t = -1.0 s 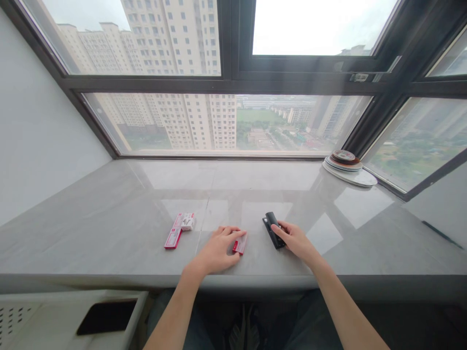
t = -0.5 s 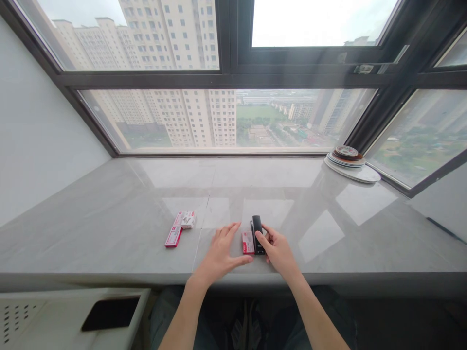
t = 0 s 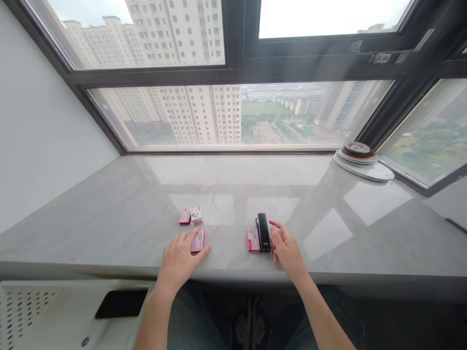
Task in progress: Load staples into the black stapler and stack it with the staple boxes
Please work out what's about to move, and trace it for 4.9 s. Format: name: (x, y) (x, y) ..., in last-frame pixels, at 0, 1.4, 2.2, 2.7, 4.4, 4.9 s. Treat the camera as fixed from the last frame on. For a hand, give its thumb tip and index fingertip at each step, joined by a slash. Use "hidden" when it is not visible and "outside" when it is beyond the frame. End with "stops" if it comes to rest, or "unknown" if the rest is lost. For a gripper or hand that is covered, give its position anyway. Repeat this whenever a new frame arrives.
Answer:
black stapler: (263, 232) (263, 232) (265, 234) (264, 235) (349, 214) (347, 216)
pink staple box: (198, 240) (254, 238) hidden hidden hidden hidden
pink staple box: (185, 216) (194, 235) (254, 238) (253, 239) (341, 220) (338, 220)
small white staple box: (196, 215) (196, 215) (196, 215) hidden (332, 203) (327, 206)
left hand: (205, 245)/(199, 228) (194, 245)/(190, 230) (265, 258)/(257, 229) (210, 215)/(209, 211) (332, 199)/(318, 200) (246, 234)/(246, 227)
right hand: (274, 228)/(270, 223) (266, 233)/(266, 228) (269, 234)/(264, 227) (271, 246)/(274, 229) (348, 234)/(340, 218) (296, 245)/(291, 232)

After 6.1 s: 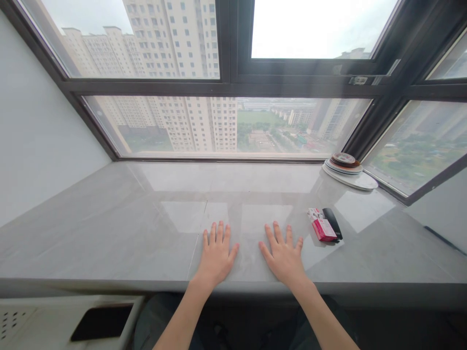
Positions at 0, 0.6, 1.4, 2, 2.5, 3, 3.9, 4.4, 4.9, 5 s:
black stapler: (333, 224) (333, 224) (332, 218) (264, 230) (265, 235) (266, 239) (260, 237) stops
pink staple box: hidden hidden hidden hidden hidden (223, 241) (245, 253) (244, 253) (243, 254) (248, 253)
pink staple box: (325, 228) (325, 228) (322, 227) (255, 234) (223, 235) (188, 221) (165, 246) stops
small white staple box: (315, 214) (315, 214) (315, 214) (252, 220) (226, 220) stops
right hand: (263, 244)/(268, 226) (262, 245)/(268, 227) (322, 215)/(323, 209) (263, 223)/(260, 229) (266, 228)/(263, 227) (268, 232)/(266, 228) (261, 241)/(258, 229) (279, 224)/(270, 222) (252, 249)/(256, 260) (255, 249)/(260, 259)

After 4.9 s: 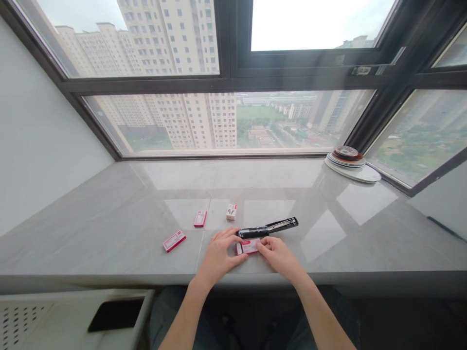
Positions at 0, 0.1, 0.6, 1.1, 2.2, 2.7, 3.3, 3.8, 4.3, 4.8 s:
black stapler: (266, 229) (266, 229) (266, 229) (266, 229) (258, 227) (252, 226) (254, 226) (260, 229) (263, 230) (264, 231)
pink staple box: (249, 247) (253, 246) (245, 248) (241, 248) (259, 247) (247, 248) (184, 240) hidden hidden hidden
left hand: (245, 255)/(244, 243) (244, 255)/(244, 244) (243, 255)/(244, 242) (243, 255)/(242, 245) (251, 242)/(251, 233) (246, 254)/(248, 247) (190, 245)/(188, 240) (212, 228)/(207, 212) (213, 225)/(206, 207) (218, 222)/(213, 207)
right hand: (257, 241)/(262, 252) (260, 241)/(266, 251) (247, 231)/(248, 232) (247, 249)/(246, 251) (269, 222)/(269, 218) (254, 229)/(256, 223) (257, 228)/(259, 223) (259, 227)/(259, 222) (262, 227)/(261, 224) (262, 227)/(262, 225)

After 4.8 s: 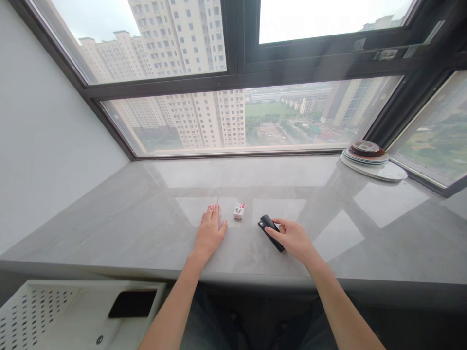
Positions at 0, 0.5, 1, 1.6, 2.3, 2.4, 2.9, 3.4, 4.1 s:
black stapler: (271, 232) (271, 234) (260, 228) (205, 225) stops
small white staple box: (239, 211) (239, 211) (238, 213) (200, 214) stops
left hand: (224, 222)/(220, 206) (232, 221)/(230, 205) (242, 222)/(244, 212) (198, 221)/(202, 211) (224, 233)/(229, 220) (248, 241)/(251, 226) (258, 245)/(257, 225) unknown
right hand: (270, 228)/(270, 226) (271, 229)/(270, 227) (259, 227)/(257, 219) (206, 224)/(205, 218) (262, 226)/(261, 212) (271, 232)/(269, 217) (271, 243)/(269, 225) stops

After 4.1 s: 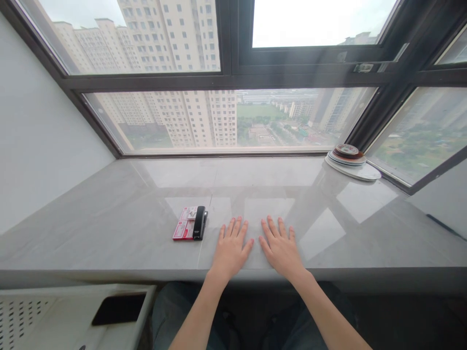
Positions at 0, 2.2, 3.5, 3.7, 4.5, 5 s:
black stapler: (199, 223) (258, 212) stops
pink staple box: (188, 230) (188, 230) (260, 235) (251, 236) (257, 236) (262, 236)
strip of silver staples: hidden hidden (252, 235) (253, 234) (254, 233) (263, 233)
left hand: (251, 240)/(250, 222) (245, 232)/(245, 218) (248, 243)/(250, 224) (248, 243)/(250, 225) (248, 243)/(249, 225) (248, 235)/(247, 227)
right hand: (263, 239)/(262, 221) (274, 199)/(271, 198) (268, 231)/(270, 233) (257, 235)/(256, 237) (262, 236)/(260, 233) (269, 241)/(267, 232)

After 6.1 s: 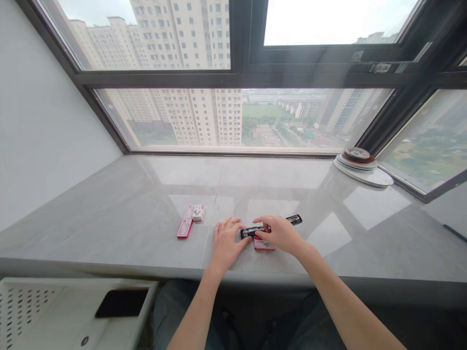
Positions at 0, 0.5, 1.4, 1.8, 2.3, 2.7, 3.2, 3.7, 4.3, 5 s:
black stapler: (267, 227) (271, 228) (269, 226) (276, 234) (262, 234) stops
pink staple box: (263, 245) (263, 245) (266, 245) (240, 240) (252, 243) (252, 243) hidden hidden hidden hidden
pink staple box: (189, 212) (189, 212) (189, 212) (189, 212) (189, 212) (189, 212) (189, 212) (203, 223) (223, 239) (253, 238)
pink staple box: (185, 227) (185, 227) (185, 227) (185, 227) (185, 227) (195, 236) (250, 240) (253, 240) (253, 240) hidden
left hand: (249, 238)/(248, 230) (249, 237)/(248, 230) (247, 244)/(266, 240) (239, 249)/(248, 229) (243, 244)/(242, 226) (201, 237)/(197, 224) (254, 253)/(253, 232) (209, 205)/(213, 198) (225, 248)/(225, 230) (222, 216)/(219, 207)
right hand: (259, 231)/(258, 227) (284, 235)/(284, 237) (269, 223)/(271, 220) (277, 227)/(276, 225) (269, 228)/(268, 222) (272, 228)/(269, 224) (267, 230)/(265, 229) (267, 229)/(264, 229) (266, 230)/(264, 229) (268, 239)/(273, 227)

